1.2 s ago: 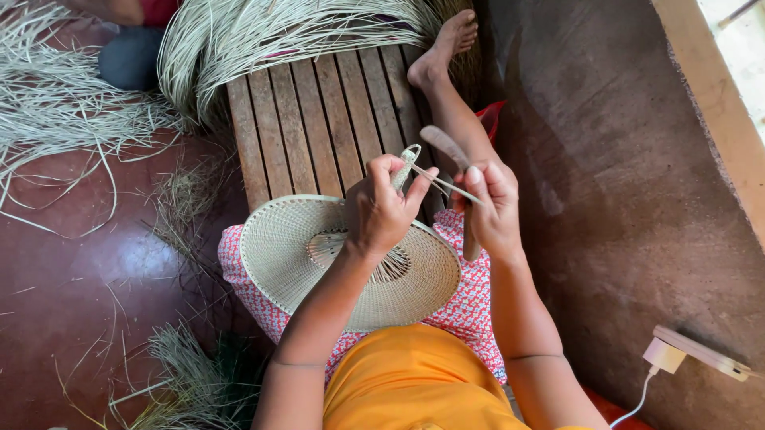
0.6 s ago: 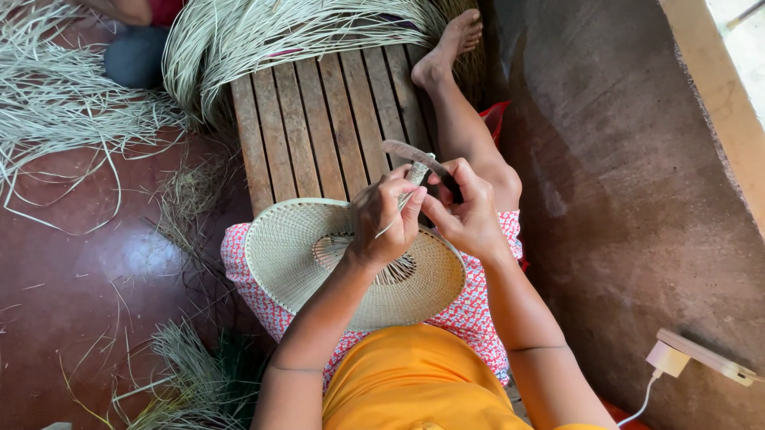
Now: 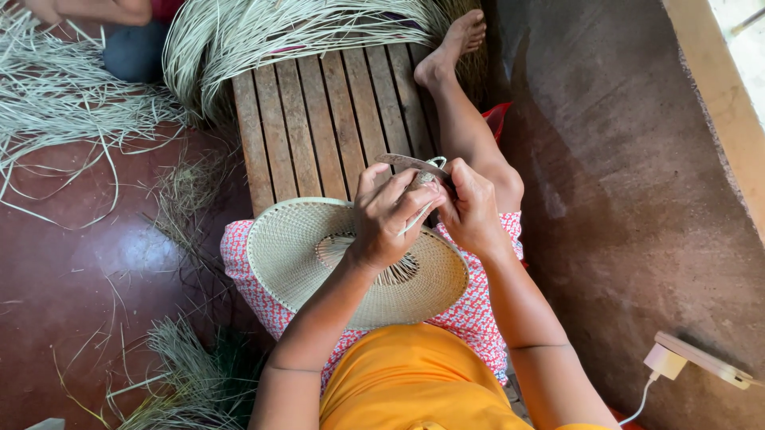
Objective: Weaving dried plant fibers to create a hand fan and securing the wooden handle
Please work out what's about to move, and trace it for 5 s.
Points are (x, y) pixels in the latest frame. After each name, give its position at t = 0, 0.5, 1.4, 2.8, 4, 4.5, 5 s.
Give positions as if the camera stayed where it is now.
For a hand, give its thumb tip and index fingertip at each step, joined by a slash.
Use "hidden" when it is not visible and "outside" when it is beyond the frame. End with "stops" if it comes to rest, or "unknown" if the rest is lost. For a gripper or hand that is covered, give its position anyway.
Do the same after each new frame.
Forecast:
round woven hand fan: (356, 259) (355, 252) (365, 210) (365, 220) stops
curved knife with wooden handle: (445, 182) (496, 165) (516, 226) (501, 248) stops
short dried fiber strand: (417, 216) (446, 189) (491, 238) hidden hidden hidden hidden
left hand: (443, 198)/(439, 194) (436, 182)/(410, 160) (472, 218)/(486, 211) (483, 241)/(474, 240) (485, 246)/(476, 238) (488, 238)/(479, 233) (488, 229)/(484, 229)
right hand: (431, 182)/(441, 183) (494, 170)/(481, 158) (521, 205)/(500, 198) (491, 220)/(486, 224) (496, 221)/(486, 220) (493, 223)/(484, 220) (488, 224)/(482, 220)

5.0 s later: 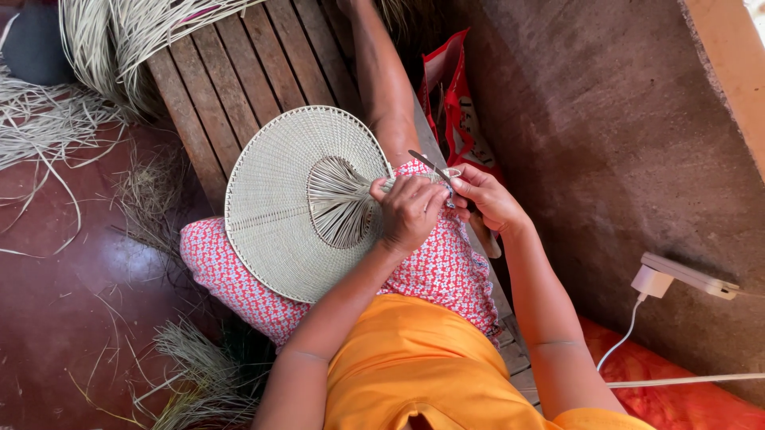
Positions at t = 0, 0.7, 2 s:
curved knife with wooden handle: (464, 201) (465, 184) (525, 177)
short dried fiber strand: hidden (413, 165) (512, 131)
left hand: (446, 188)/(442, 189) (430, 181)/(429, 181) (405, 160)/(403, 135)
right hand: (449, 180)/(443, 176) (436, 183)/(433, 173) (513, 150)/(508, 155)

